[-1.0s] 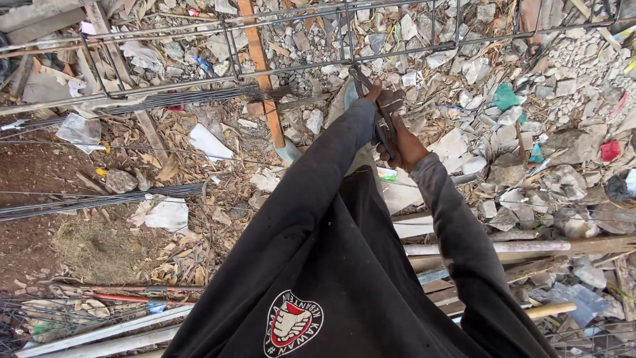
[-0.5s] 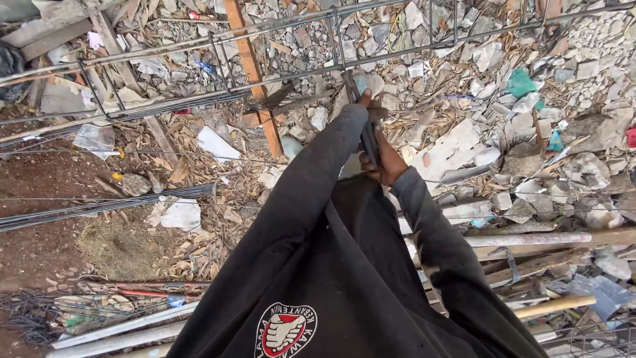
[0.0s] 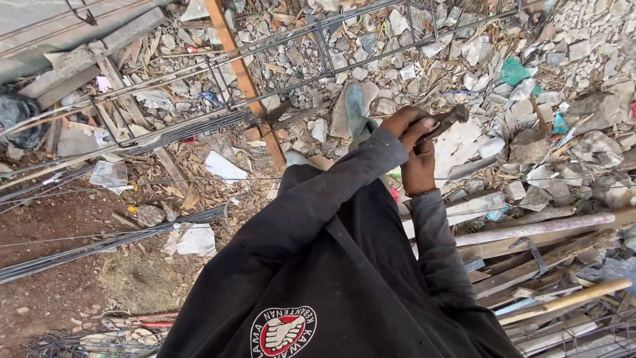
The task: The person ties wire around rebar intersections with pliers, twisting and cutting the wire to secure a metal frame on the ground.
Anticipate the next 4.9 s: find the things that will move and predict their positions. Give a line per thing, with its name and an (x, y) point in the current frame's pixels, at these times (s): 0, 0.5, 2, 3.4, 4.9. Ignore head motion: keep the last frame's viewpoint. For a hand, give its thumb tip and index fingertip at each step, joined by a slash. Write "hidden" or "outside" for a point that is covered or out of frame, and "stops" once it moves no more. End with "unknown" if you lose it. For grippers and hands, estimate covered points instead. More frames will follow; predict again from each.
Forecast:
dark metal pliers: (437, 125) (364, 123) (276, 111) (273, 95) (276, 95)
thin tie wire: (405, 179) (387, 183) (285, 82) (280, 81) (289, 85)
left hand: (425, 119)/(424, 117) (360, 128)/(357, 120) (282, 112)/(279, 97) (283, 86)/(284, 85) (282, 84)/(284, 88)
right hand: (405, 141)/(402, 132) (368, 141)/(370, 135) (286, 56)/(276, 42) (271, 70)/(278, 68) (291, 91)/(283, 79)

